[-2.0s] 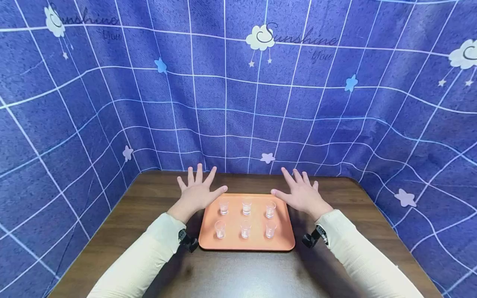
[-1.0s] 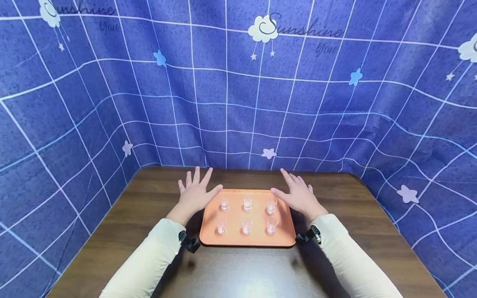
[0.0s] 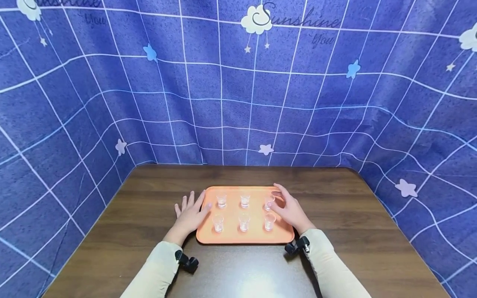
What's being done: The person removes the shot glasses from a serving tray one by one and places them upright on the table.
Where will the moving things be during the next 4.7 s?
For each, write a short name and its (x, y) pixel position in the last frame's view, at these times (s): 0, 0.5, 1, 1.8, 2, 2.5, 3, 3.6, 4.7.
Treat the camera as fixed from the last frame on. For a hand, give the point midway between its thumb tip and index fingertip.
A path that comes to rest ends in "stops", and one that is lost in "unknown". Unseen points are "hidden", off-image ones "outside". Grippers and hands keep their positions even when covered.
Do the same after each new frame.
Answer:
clear shot glass: (269, 203) (269, 203) (270, 201) (278, 198) (282, 196) (294, 194) (306, 197) (323, 198) (329, 198)
right hand: (266, 195) (263, 200) (262, 201) (270, 197) (275, 196) (288, 194) (301, 196) (318, 197) (317, 191)

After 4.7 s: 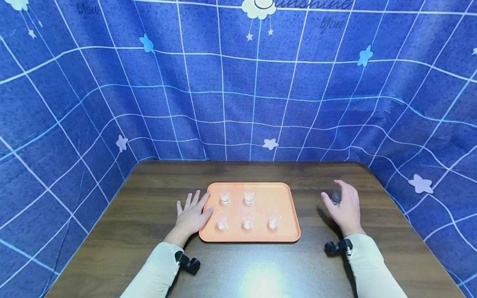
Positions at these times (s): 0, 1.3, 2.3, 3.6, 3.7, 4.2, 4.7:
clear shot glass: (274, 221) (274, 221) (274, 221) (275, 220) (275, 219) (276, 217) (282, 210)
right hand: (324, 188) (284, 199) (272, 211) (268, 218) (268, 219) (270, 215) (276, 209)

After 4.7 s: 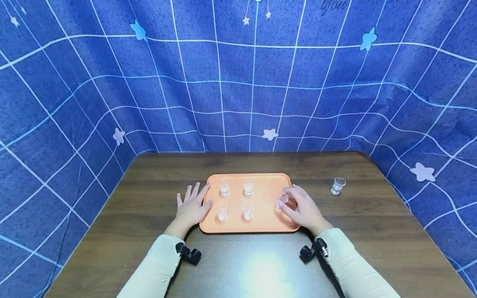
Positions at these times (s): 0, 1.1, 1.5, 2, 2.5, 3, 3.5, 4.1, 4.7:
clear shot glass: (282, 201) (299, 190) (302, 189) (303, 187) stops
right hand: (275, 201) (295, 188) (298, 187) (299, 186) (299, 184) (299, 184) (298, 183) (289, 175) (264, 175)

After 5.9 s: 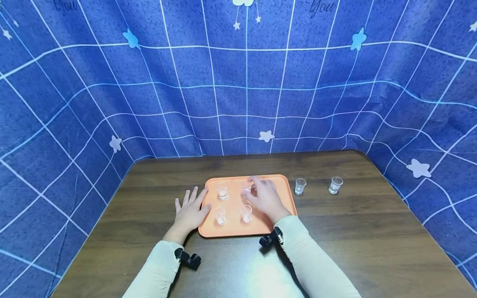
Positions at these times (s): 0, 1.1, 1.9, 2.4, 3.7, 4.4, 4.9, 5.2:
clear shot glass: (247, 190) (266, 192) (295, 201) (311, 205) (337, 207) (343, 207) stops
right hand: (241, 187) (258, 193) (290, 200) (307, 202) (334, 203) (339, 204) stops

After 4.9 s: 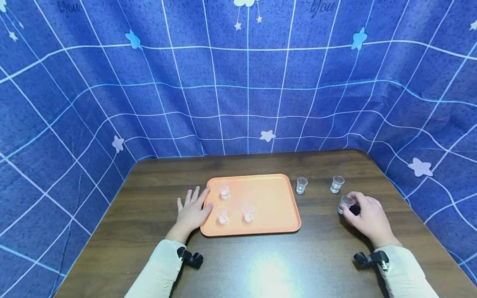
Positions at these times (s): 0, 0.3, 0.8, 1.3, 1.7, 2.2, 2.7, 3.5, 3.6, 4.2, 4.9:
right hand: (341, 202) (340, 200) (332, 196) (314, 195) (298, 196) (278, 197) (267, 199) (259, 202) (257, 203) (252, 205) (243, 208)

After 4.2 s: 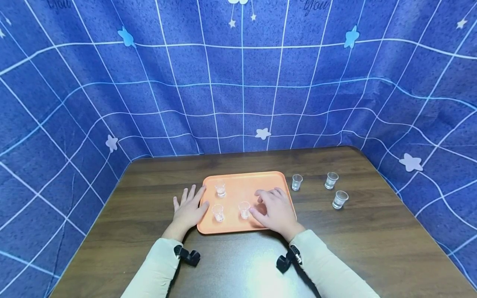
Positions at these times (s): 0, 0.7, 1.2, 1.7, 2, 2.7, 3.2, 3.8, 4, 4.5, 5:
clear shot glass: (244, 210) (244, 210) (244, 210) (246, 209) (248, 208) (257, 206) (263, 203) (275, 200) (281, 198) (291, 196) (295, 195)
right hand: (248, 202) (239, 206) (238, 208) (239, 208) (241, 208) (250, 205) (256, 203) (268, 198) (274, 197) (284, 195) (288, 193)

